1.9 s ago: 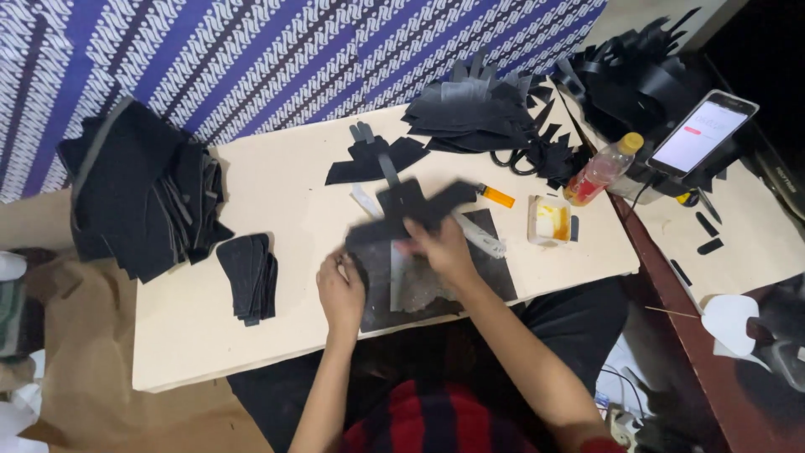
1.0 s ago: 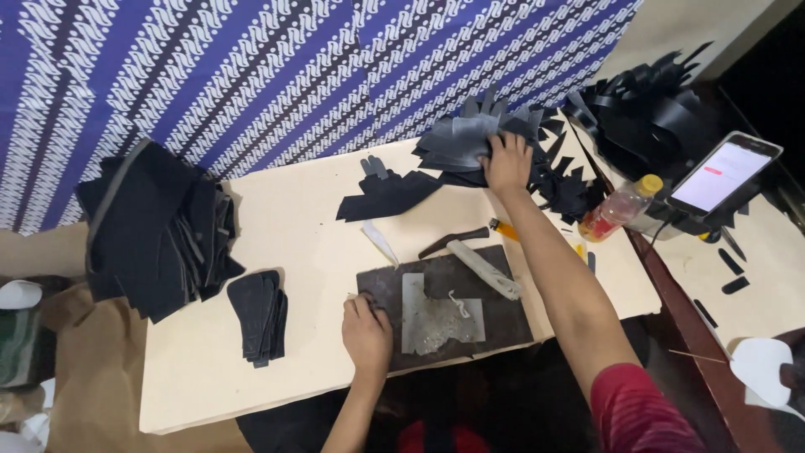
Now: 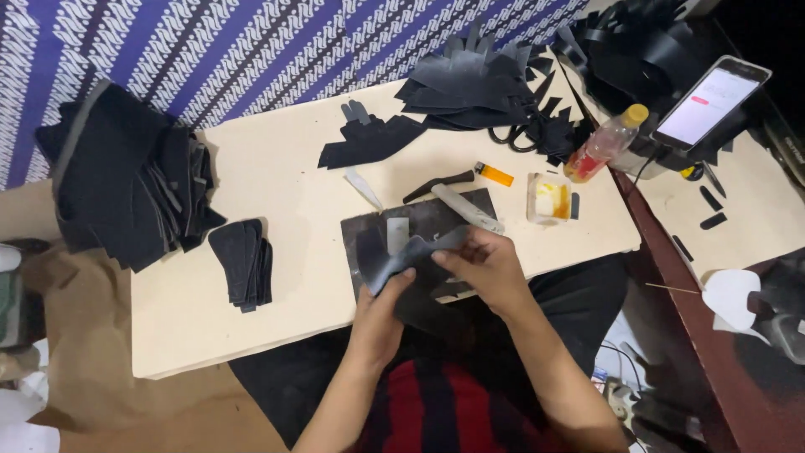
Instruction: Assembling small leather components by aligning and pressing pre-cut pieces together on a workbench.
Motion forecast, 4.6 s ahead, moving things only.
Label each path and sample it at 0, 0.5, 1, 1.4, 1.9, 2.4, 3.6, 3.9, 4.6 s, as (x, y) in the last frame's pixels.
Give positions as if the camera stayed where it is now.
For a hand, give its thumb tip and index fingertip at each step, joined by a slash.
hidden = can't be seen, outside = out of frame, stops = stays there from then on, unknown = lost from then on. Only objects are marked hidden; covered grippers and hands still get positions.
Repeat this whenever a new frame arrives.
black leather piece with tab: (413, 262) (397, 278) (401, 285) (408, 291) (398, 290) (410, 292) (409, 275) (399, 262) (402, 262)
left hand: (416, 260)/(415, 253) (397, 268)/(399, 248) (436, 288)/(419, 270) (407, 269)/(416, 289) (425, 284)/(414, 284) (405, 270)/(416, 294) (414, 325)/(405, 336) (409, 294)/(402, 265) (405, 288)/(402, 266)
right hand: (427, 253)/(441, 250) (438, 277)/(419, 253) (431, 279)/(430, 259) (432, 267)/(429, 263) (425, 268)/(420, 240) (433, 279)/(420, 263) (409, 256)/(405, 240) (395, 243)/(392, 235) (391, 236)/(394, 232)

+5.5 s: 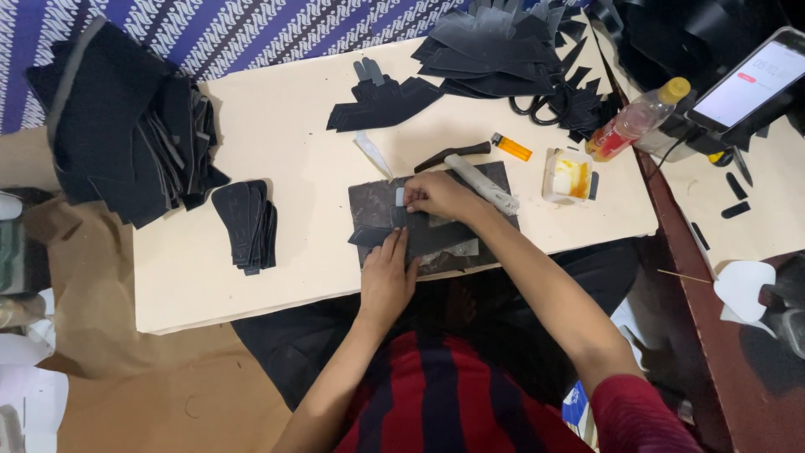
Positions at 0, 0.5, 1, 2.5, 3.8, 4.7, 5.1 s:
left hand: (418, 259)/(406, 231) (418, 260)/(410, 229) (417, 261)/(406, 241) (418, 261)/(409, 230) (387, 246)/(396, 234) (391, 218)/(395, 219) (392, 217)/(399, 220)
right hand: (405, 211)/(408, 204) (408, 211)/(408, 205) (409, 209)/(409, 208) (406, 210)/(408, 204) (414, 219)/(416, 219) stops

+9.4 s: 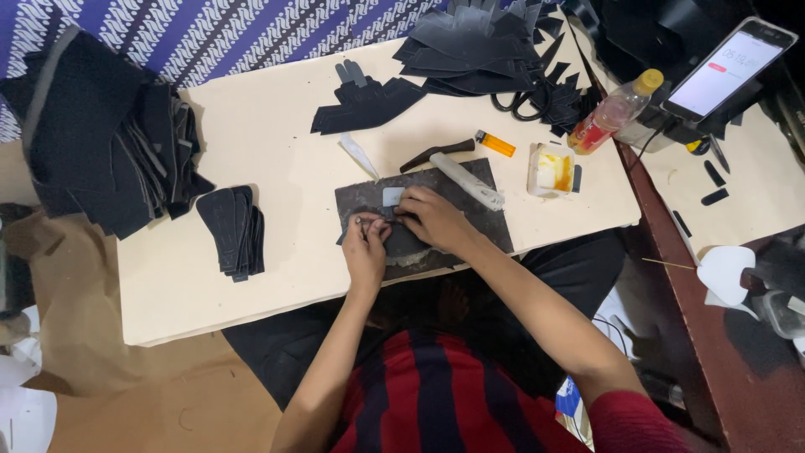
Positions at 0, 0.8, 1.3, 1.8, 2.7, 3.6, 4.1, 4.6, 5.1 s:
hammer with pale handle: (457, 174) (457, 174) (454, 174) (445, 169) (449, 210) (450, 172) stops
thin metal punch: (361, 228) (374, 226) (391, 217) (395, 217) (386, 217) (363, 211) (359, 191) (370, 222) (376, 221)
left hand: (375, 221)/(377, 220) (384, 219)/(387, 223) (394, 220)/(398, 224) (395, 222)/(397, 225) (390, 219)/(391, 227) (371, 211)/(381, 220) (357, 189)/(369, 197) (383, 220)/(385, 228) (384, 221)/(390, 223)
right hand: (401, 218)/(401, 217) (400, 218)/(400, 217) (429, 177)/(433, 160) (442, 173)/(449, 167) (443, 219)/(451, 230) (422, 206)/(424, 195) (411, 232)/(413, 225) stops

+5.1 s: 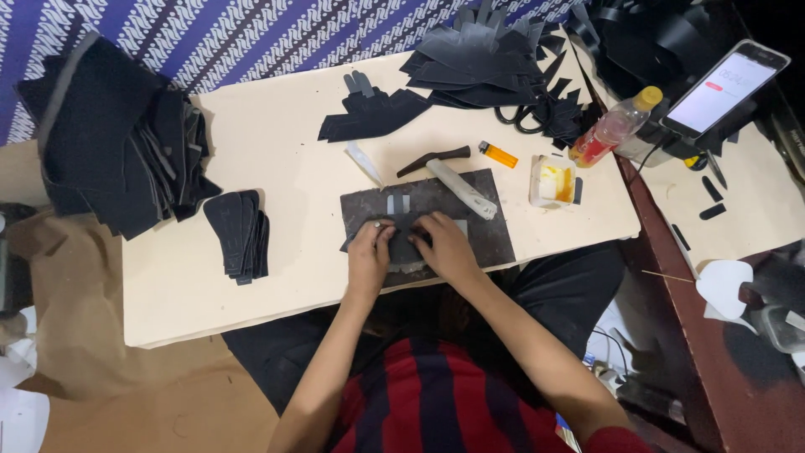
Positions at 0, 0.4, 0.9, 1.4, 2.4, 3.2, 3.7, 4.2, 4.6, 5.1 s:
black leather piece with tab: (401, 243) (402, 244) (403, 245) (402, 244) (406, 246) (407, 248) (407, 250) (407, 242) (412, 247) (437, 229)
hammer with pale handle: (453, 180) (453, 180) (453, 180) (453, 180) (453, 180) (419, 232) (427, 246) (460, 175) (457, 174) (468, 180)
thin metal punch: (380, 226) (385, 227) (390, 230) (382, 221) (398, 228) (400, 228) (401, 227) (399, 224) (396, 221) (393, 216)
left hand: (388, 227)/(394, 228) (388, 229)/(396, 231) (392, 229)/(402, 230) (385, 225)/(392, 226) (398, 231)/(402, 231) (397, 232)/(400, 235) (394, 238)/(399, 236) (371, 220)/(374, 223) (401, 229)/(399, 229) (401, 221)/(412, 218)
right hand: (413, 238)/(413, 229) (415, 239)/(415, 229) (415, 238)/(416, 228) (414, 238)/(415, 230) (413, 237)/(416, 225) (421, 233)/(424, 241) (427, 254)/(436, 262) (454, 180)/(467, 170) (428, 206)/(445, 181) (431, 238)/(432, 240)

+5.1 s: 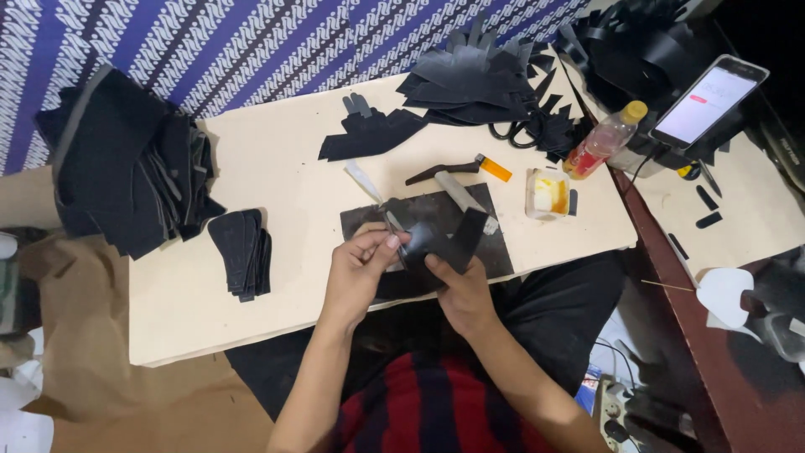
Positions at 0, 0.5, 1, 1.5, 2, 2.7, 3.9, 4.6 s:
black leather piece with tab: (430, 242) (430, 246) (395, 195) (378, 132) stops
thin metal punch: (387, 230) (341, 239) (303, 246) (363, 247) (400, 268) (395, 262) (413, 281) hidden
left hand: (396, 234)/(406, 232) (398, 241)/(407, 238) (304, 246)/(317, 246) (378, 245)/(367, 248) (440, 272)/(433, 255) (402, 248)/(416, 270) (418, 252)/(421, 266) (389, 246)/(362, 210)
right hand: (427, 251)/(427, 253) (421, 260)/(421, 243) (417, 205)/(427, 193) (458, 223)/(420, 219) (491, 265)/(429, 264) (485, 273)/(420, 270) (465, 299)/(423, 265) (461, 226)/(469, 198)

